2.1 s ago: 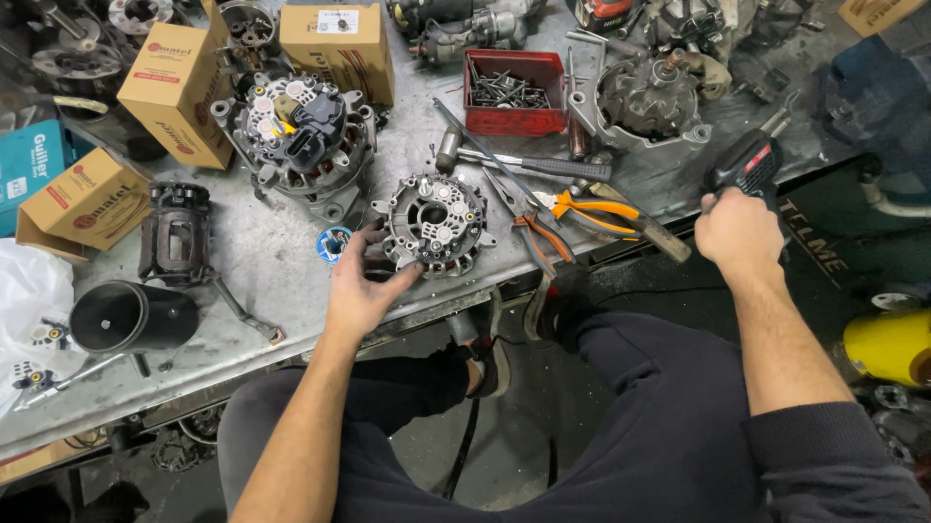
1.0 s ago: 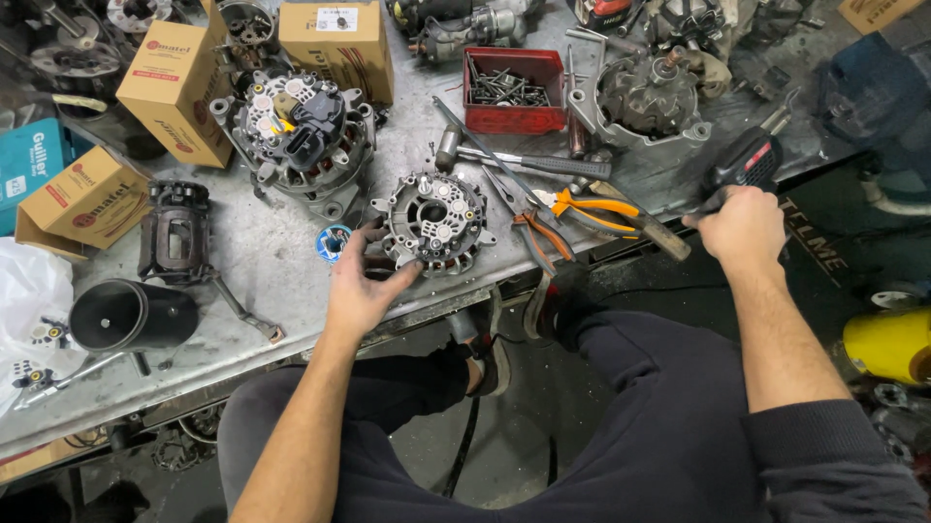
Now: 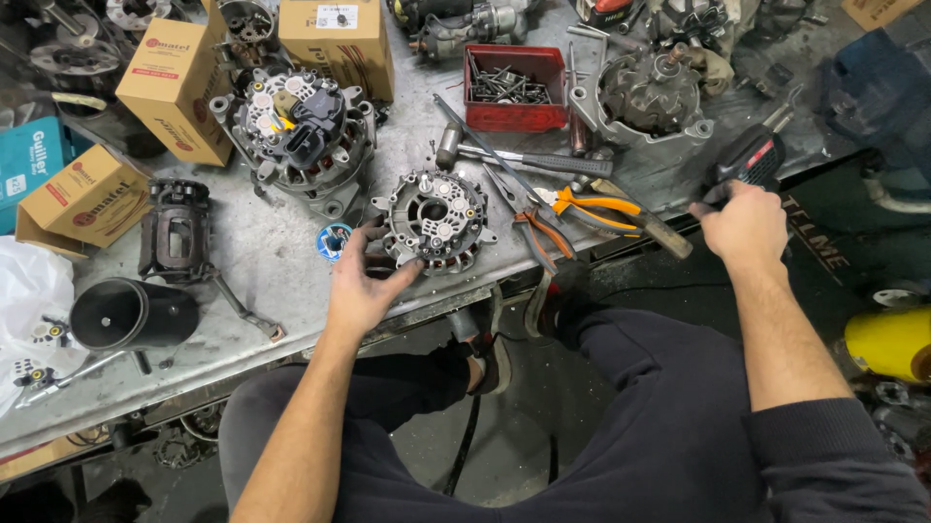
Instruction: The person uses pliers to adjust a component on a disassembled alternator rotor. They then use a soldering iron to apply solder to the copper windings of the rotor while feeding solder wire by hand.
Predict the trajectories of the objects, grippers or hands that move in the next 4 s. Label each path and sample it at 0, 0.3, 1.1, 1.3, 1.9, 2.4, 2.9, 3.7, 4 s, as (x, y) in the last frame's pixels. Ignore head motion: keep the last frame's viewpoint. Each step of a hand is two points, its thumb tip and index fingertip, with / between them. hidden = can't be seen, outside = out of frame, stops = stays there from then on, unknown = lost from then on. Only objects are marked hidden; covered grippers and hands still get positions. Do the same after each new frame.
right hand: (689, 208)/(709, 203) (707, 198)/(722, 198) (688, 202)/(712, 203) (687, 210)/(710, 204) (698, 202)/(714, 201) (695, 191)/(714, 204) (690, 216)/(714, 208) (683, 220)/(714, 213) (716, 225)/(766, 191)

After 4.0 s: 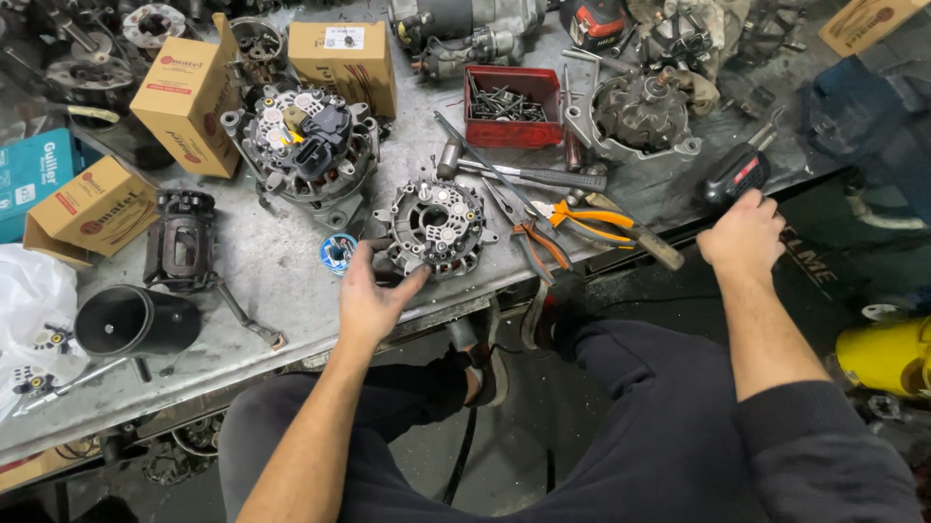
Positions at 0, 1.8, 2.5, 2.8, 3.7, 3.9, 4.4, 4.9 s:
black soldering gun with red label: (735, 174) hidden (518, 423) (494, 403) (502, 412) (518, 422) (509, 419) (552, 420)
left hand: (424, 271)/(390, 249) (526, 457)/(494, 460) (541, 437)/(515, 428) (507, 436)/(469, 406) (557, 456)/(510, 418) (569, 465)/(522, 413) (562, 461)/(518, 418) (482, 457)/(463, 419)

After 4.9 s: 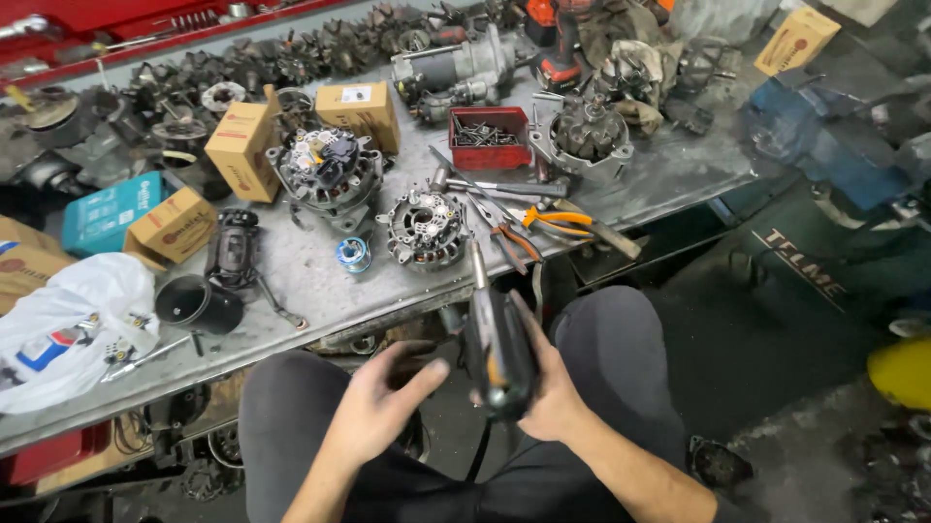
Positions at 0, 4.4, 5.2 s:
blue spool of solder wire: (354, 256) (344, 253) (345, 280)
left hand: (444, 373)/(437, 356) (349, 244)/(364, 236) (350, 250)/(364, 257)

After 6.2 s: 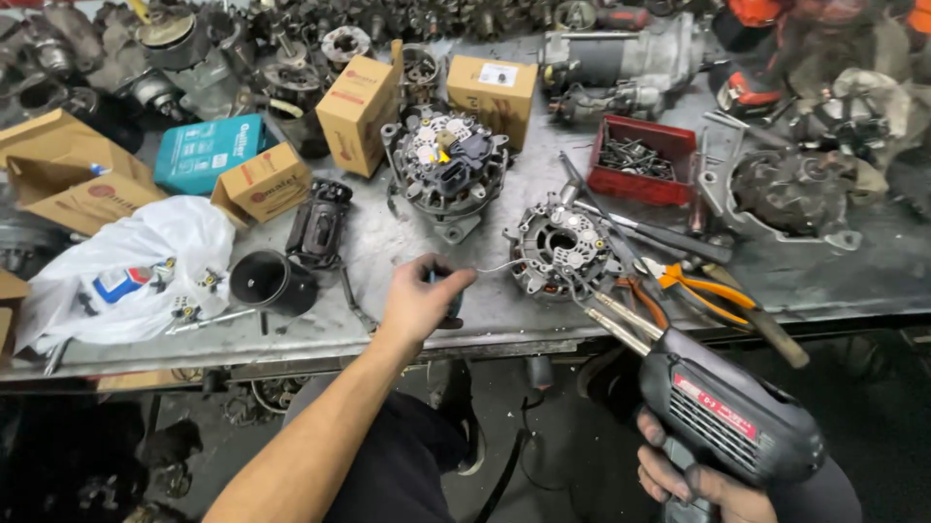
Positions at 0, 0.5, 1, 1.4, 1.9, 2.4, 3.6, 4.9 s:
black soldering gun with red label: (720, 410) (704, 425) (700, 417) (701, 411) (700, 403) (704, 403) (696, 414) (702, 415)
blue spool of solder wire: (444, 291) (461, 297) (464, 294) (467, 294) (463, 298) (468, 311) stops
left hand: (471, 269)/(461, 280) (490, 280)/(476, 291) (492, 284)/(474, 290) (493, 286)/(476, 290) (490, 289)/(477, 296) (495, 298)/(480, 310) stops
right hand: (697, 486)/(664, 394) (673, 488)/(657, 414) (669, 476)/(647, 409) (684, 469)/(649, 403) (685, 463)/(650, 398) (689, 464)/(655, 395) (672, 477)/(655, 390) (677, 481)/(652, 399)

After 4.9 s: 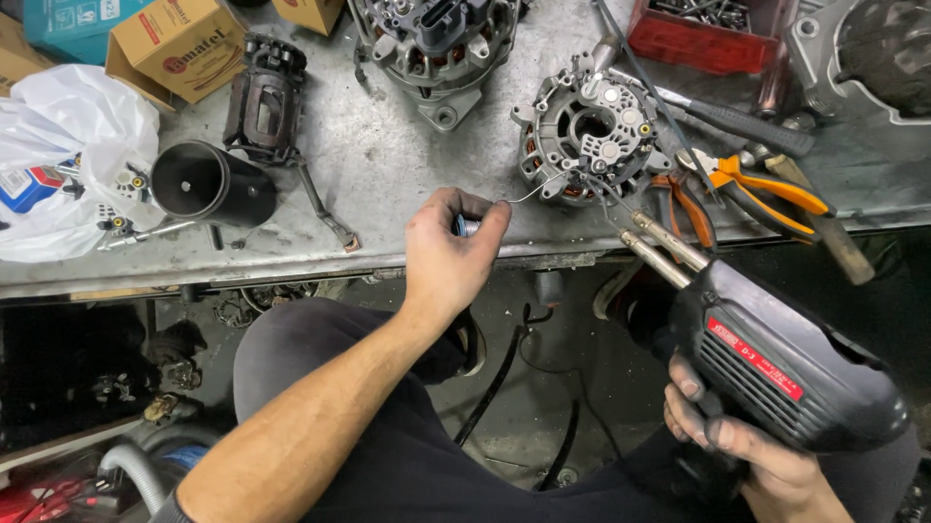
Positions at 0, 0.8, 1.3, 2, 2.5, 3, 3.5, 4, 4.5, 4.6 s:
blue spool of solder wire: (465, 225) (474, 227) (475, 228) (477, 228) (477, 228) (477, 227) (479, 227) stops
right hand: (722, 440)/(697, 335) (720, 435)/(693, 339) (733, 433)/(693, 338) (731, 438)/(694, 341) (741, 436)/(696, 342) stops

